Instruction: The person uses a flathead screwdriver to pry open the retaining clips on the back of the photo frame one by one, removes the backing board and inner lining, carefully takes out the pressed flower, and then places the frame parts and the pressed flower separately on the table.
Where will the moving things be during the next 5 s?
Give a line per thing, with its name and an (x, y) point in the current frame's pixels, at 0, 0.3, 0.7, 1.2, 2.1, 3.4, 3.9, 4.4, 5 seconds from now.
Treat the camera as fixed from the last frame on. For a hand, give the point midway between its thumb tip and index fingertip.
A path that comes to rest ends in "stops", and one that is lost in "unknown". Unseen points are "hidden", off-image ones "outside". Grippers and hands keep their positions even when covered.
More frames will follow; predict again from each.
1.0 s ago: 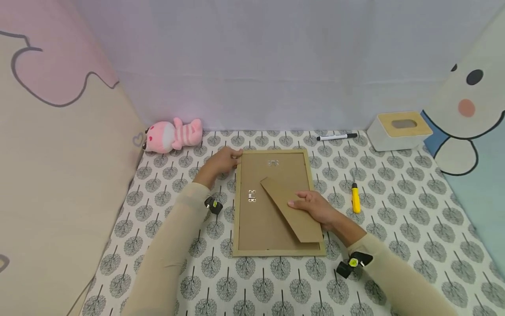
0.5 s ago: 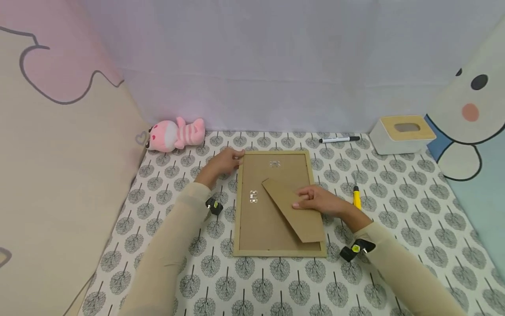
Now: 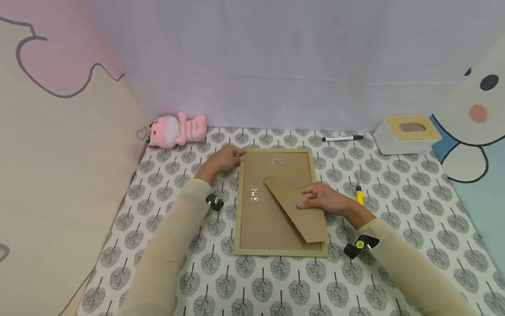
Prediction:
brown backing board with stand: (279, 197) (279, 198) (279, 197) (279, 198) (278, 198) (256, 184) (197, 188) (177, 202) (168, 193)
left hand: (245, 153) (245, 153) (246, 152) (242, 180) (241, 180) (226, 167) (167, 181) (149, 195) (136, 178)
right hand: (293, 201) (294, 200) (294, 200) (294, 201) (292, 199) (289, 185) (313, 197) (312, 194) (307, 193)

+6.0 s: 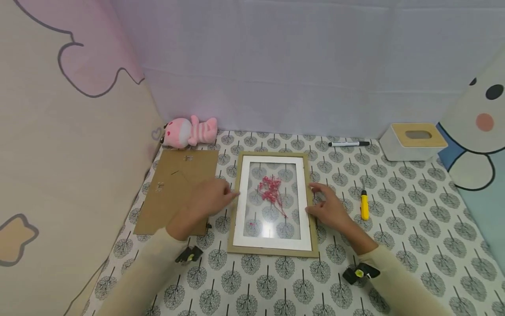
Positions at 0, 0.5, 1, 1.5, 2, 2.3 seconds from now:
red pressed flower: (271, 191) (274, 186) (284, 184) (280, 185) (273, 183) (274, 181)
left hand: (230, 198) (275, 204) (277, 205) (253, 180) (236, 168) (236, 169)
right hand: (307, 196) (305, 197) (304, 201) (281, 205) (283, 202) (284, 199)

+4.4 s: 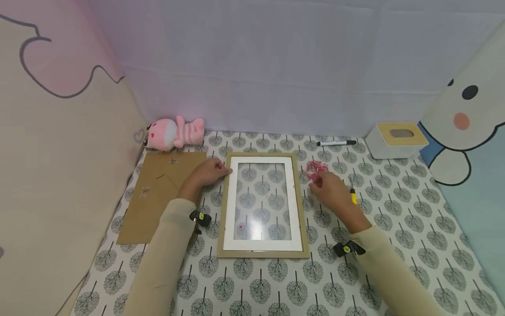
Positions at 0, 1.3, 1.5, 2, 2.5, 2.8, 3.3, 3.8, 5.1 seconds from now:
white mat liner: (262, 201) (262, 201) (262, 201) (264, 200) (265, 201) (266, 201) (271, 201) (327, 191) (366, 206)
right hand: (311, 186) (288, 199) (284, 198) (286, 197) (295, 202) (294, 199) (300, 191) (357, 190) (368, 211)

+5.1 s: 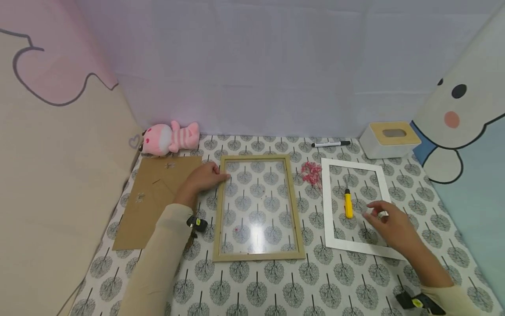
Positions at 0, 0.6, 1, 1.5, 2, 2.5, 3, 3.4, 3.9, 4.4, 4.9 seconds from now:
wooden photo frame: (256, 205) (258, 207) (259, 208) (256, 214) stops
clear plastic pane: (256, 205) (256, 205) (259, 208) (256, 213) stops
left hand: (221, 176) (220, 175) (225, 168) (225, 169) (221, 162) (227, 166) (229, 174) (224, 192) (223, 197) stops
right hand: (363, 211) (293, 234) (294, 238) (292, 243) (292, 245) (292, 246) (292, 246) (291, 246) (292, 245) (292, 244) (292, 241)

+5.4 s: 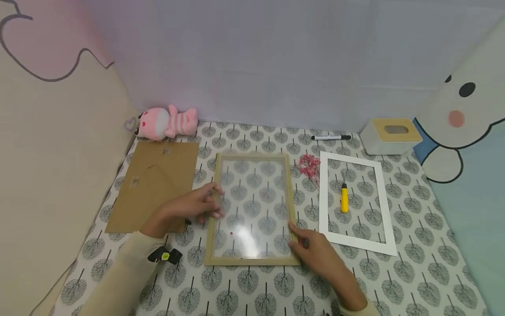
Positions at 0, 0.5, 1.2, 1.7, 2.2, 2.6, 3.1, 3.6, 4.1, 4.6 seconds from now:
wooden photo frame: (252, 206) (252, 206) (252, 206) (252, 206) (252, 206) (252, 206) (254, 208) (251, 219) (251, 228) (252, 227)
clear plastic pane: (253, 204) (255, 202) (252, 204) (249, 203) (257, 186) (267, 172) (250, 165) (246, 148) stops
left hand: (219, 200) (220, 200) (217, 206) (213, 200) (237, 171) (246, 155) (222, 164) (244, 167) (258, 156) (259, 172)
right hand: (287, 233) (287, 232) (287, 233) (297, 238) (297, 251) (296, 253) (292, 241) (290, 255) (292, 264) (292, 266)

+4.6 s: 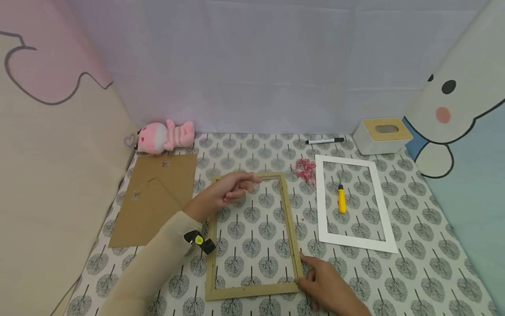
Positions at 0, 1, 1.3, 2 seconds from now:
left hand: (255, 177) (237, 183) (234, 183) (232, 175)
right hand: (294, 269) (300, 292) (300, 293) (296, 274)

